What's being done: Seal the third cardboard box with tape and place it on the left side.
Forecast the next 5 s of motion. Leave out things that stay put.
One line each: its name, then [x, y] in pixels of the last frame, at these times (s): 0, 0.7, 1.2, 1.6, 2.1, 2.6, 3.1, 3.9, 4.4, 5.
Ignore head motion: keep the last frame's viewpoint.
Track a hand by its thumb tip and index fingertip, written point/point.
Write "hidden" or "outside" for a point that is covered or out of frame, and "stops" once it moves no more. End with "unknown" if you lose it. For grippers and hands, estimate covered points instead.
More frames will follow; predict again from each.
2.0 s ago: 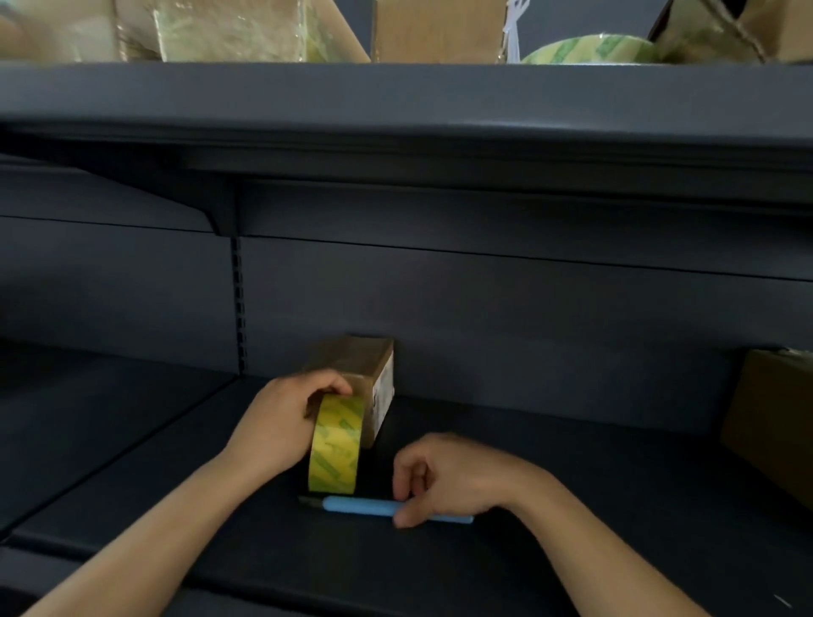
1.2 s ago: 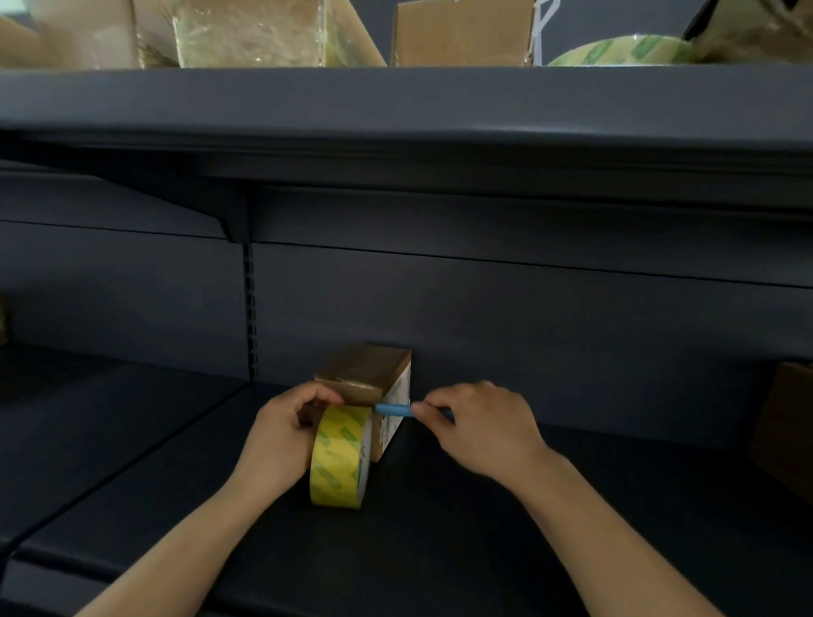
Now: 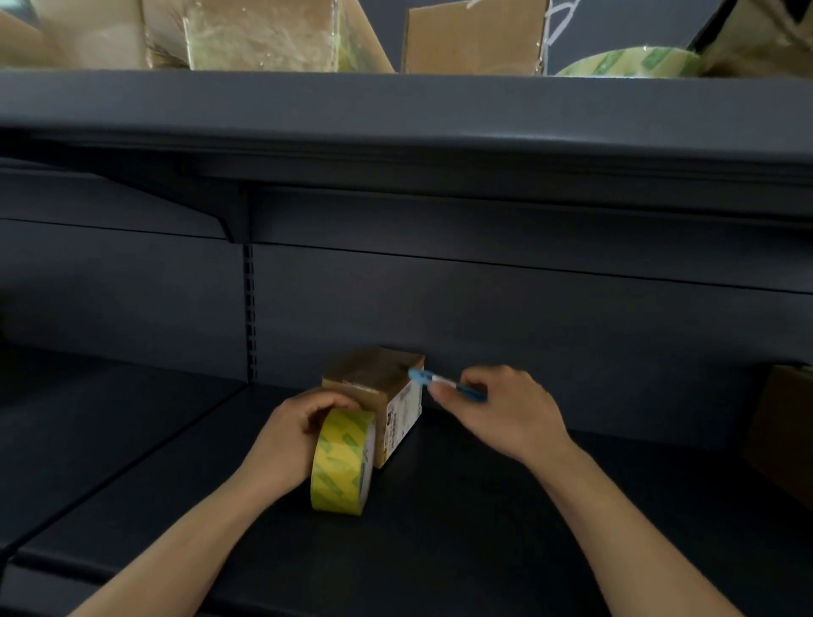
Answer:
yellow tape roll: [343, 462] [339, 469] [354, 485] [341, 485] [342, 488] [340, 496] [357, 485] [334, 519] stops
blue utility knife: [455, 387] [377, 394] [381, 394] [372, 383] [375, 409] [380, 416] [364, 432] [443, 519] [441, 528] [441, 528]
small cardboard box with white label: [379, 397] [368, 394] [368, 396] [361, 399] [363, 393] [363, 393] [363, 393] [371, 405] [378, 403] [350, 423]
left hand: [343, 429]/[366, 410] [352, 429]/[372, 422] [357, 454]/[371, 455] [345, 441]/[370, 432] [333, 432]/[359, 416] [346, 423]/[355, 420] [327, 442]/[337, 442] [414, 383]/[366, 346] [357, 369]/[355, 371] [316, 339]/[325, 366]
right hand: [429, 383]/[458, 408] [368, 396]/[369, 365] [372, 392]/[375, 363] [364, 384]/[376, 383] [356, 427]/[372, 427] [347, 431]/[364, 427] [371, 414]/[389, 429] [399, 505]/[419, 491] [411, 446]/[440, 441] [376, 421]/[403, 379]

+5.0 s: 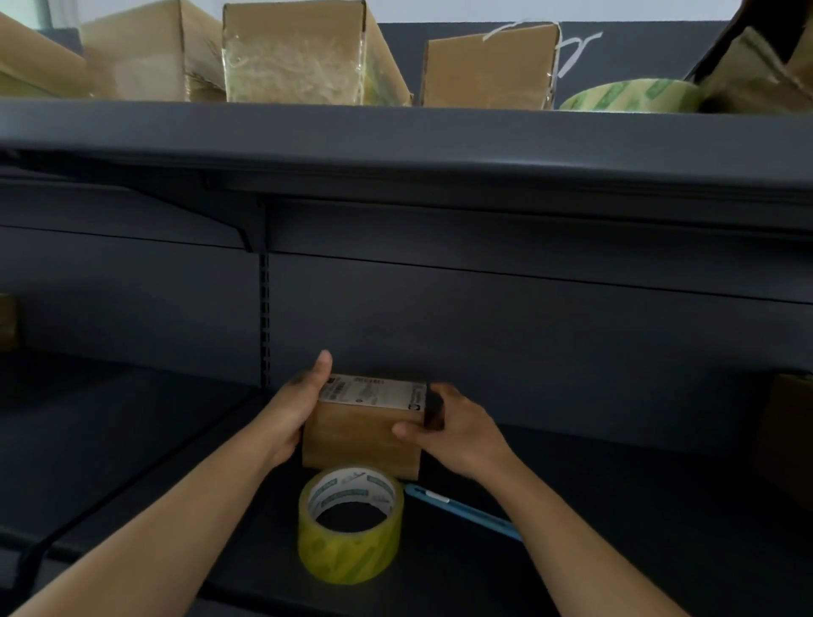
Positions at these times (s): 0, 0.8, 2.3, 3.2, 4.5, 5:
small cardboard box with white label: [365, 426] [330, 410] outside outside outside outside
left hand: [331, 345]/[339, 372] [305, 379]/[304, 364] outside outside outside outside
right hand: [390, 425]/[415, 384] [374, 386]/[371, 380] outside outside outside/[5, 327] outside/[17, 304]

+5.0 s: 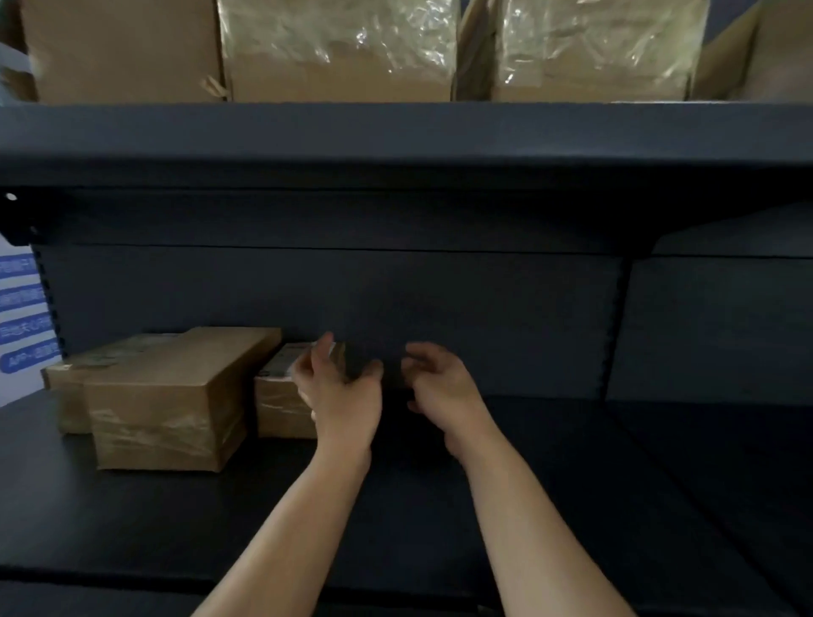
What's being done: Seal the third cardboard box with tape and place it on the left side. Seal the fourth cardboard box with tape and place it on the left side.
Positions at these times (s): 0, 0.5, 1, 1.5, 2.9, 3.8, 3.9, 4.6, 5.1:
left hand: [373, 358]/[328, 329] [617, 378]/[581, 349] outside outside outside outside outside outside outside
right hand: [407, 363]/[403, 342] [690, 375]/[678, 354] outside outside outside outside outside outside outside

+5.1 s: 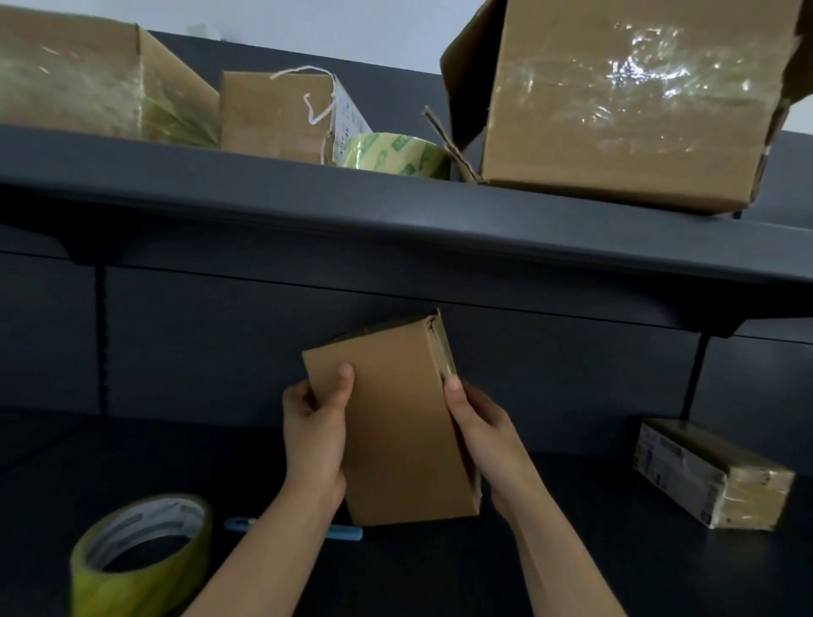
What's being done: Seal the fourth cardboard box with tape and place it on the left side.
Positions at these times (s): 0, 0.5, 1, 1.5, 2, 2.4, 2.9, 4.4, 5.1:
yellow tape roll: [141, 560] [141, 560] [141, 560] [141, 560] [141, 560] [143, 558] [151, 517] [166, 483] [206, 485]
tall plain cardboard box: [396, 422] [411, 418] [366, 414] [357, 421] stops
left hand: [345, 360]/[330, 364] [342, 343]/[355, 352] [308, 353]/[317, 353] [299, 328]/[296, 341] [223, 383]/[239, 369] [82, 501]/[112, 470] [100, 498]/[119, 462] [77, 392]/[131, 409] [194, 473]/[197, 476]
right hand: [448, 370]/[450, 372] [471, 349]/[455, 357] [416, 355]/[415, 358] [404, 356]/[406, 367] [317, 370]/[309, 355] [143, 589]/[124, 536] [134, 530]/[137, 540] [175, 480]/[157, 467] [216, 451]/[200, 458]

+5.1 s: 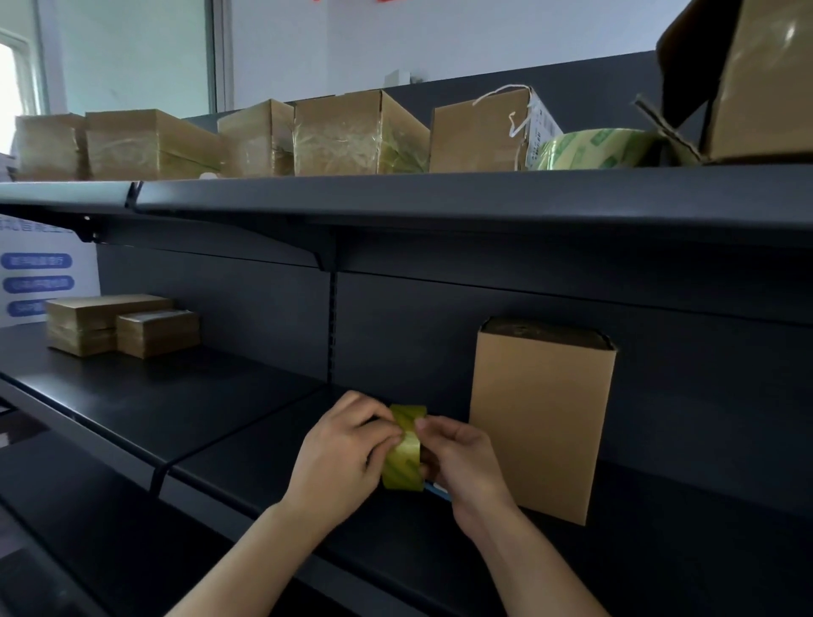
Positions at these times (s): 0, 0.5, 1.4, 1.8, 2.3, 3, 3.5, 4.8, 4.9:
yellow tape roll: [403, 447] [392, 422] [390, 317] [473, 255] [594, 277] [682, 338] [675, 352] [659, 378] [659, 378]
left hand: [398, 433]/[398, 436] [362, 384]/[368, 391] [343, 289]/[333, 297] [405, 246]/[394, 244] [458, 265]/[455, 260] [472, 306]/[466, 307] [474, 318]/[465, 321] [465, 300]/[456, 304] [521, 303]/[506, 290]
right hand: [412, 419]/[401, 422] [376, 433]/[367, 433] [348, 333]/[388, 329] [481, 263]/[468, 212] [634, 269]/[631, 249] [709, 311]/[682, 288] [691, 326]/[667, 308] [669, 351]/[655, 331] [669, 349]/[658, 330]

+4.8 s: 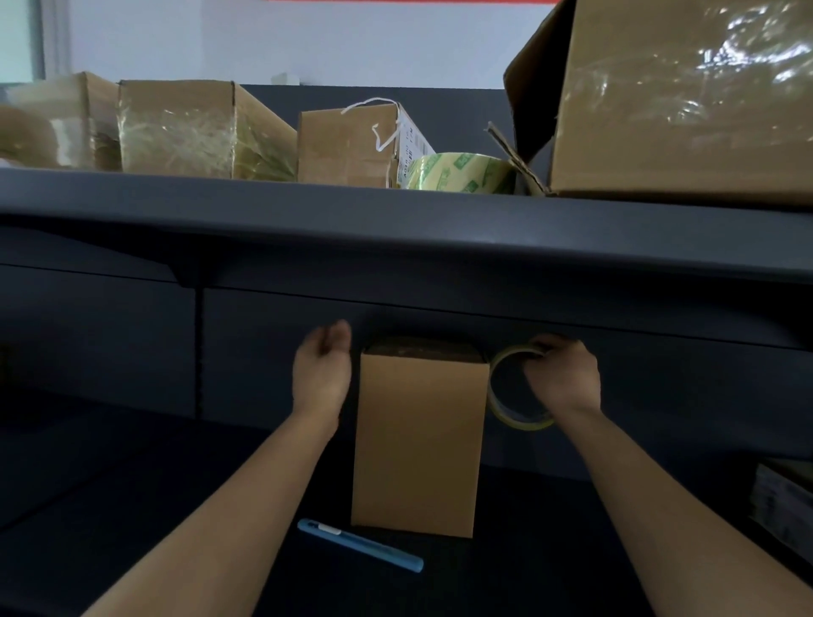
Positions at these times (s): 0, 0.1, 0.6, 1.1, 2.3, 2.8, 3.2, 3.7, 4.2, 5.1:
yellow tape roll: [527, 387] [527, 387] [541, 380] [535, 420] [511, 432] [511, 432] [511, 432] [513, 419] [442, 344] [322, 352]
tall plain cardboard box: [420, 439] [420, 439] [420, 439] [420, 439] [420, 439] [420, 439] [420, 439] [417, 432] [381, 421] [327, 457]
left hand: [348, 319]/[341, 323] [402, 323]/[390, 308] [430, 373]/[414, 338] [429, 372]/[415, 336] [430, 365]/[419, 334] [432, 380]/[404, 354] [434, 385]/[401, 348] [513, 377]/[461, 334] [388, 319]/[373, 337] [312, 412]/[310, 374]
right hand: [534, 360]/[523, 341] [534, 358]/[525, 340] [553, 354]/[531, 335] [539, 395]/[520, 372] [430, 345]/[425, 336] [423, 358]/[423, 337] [429, 374]/[445, 329] [505, 378]/[500, 347] [443, 356]/[450, 352] [329, 358]/[342, 354]

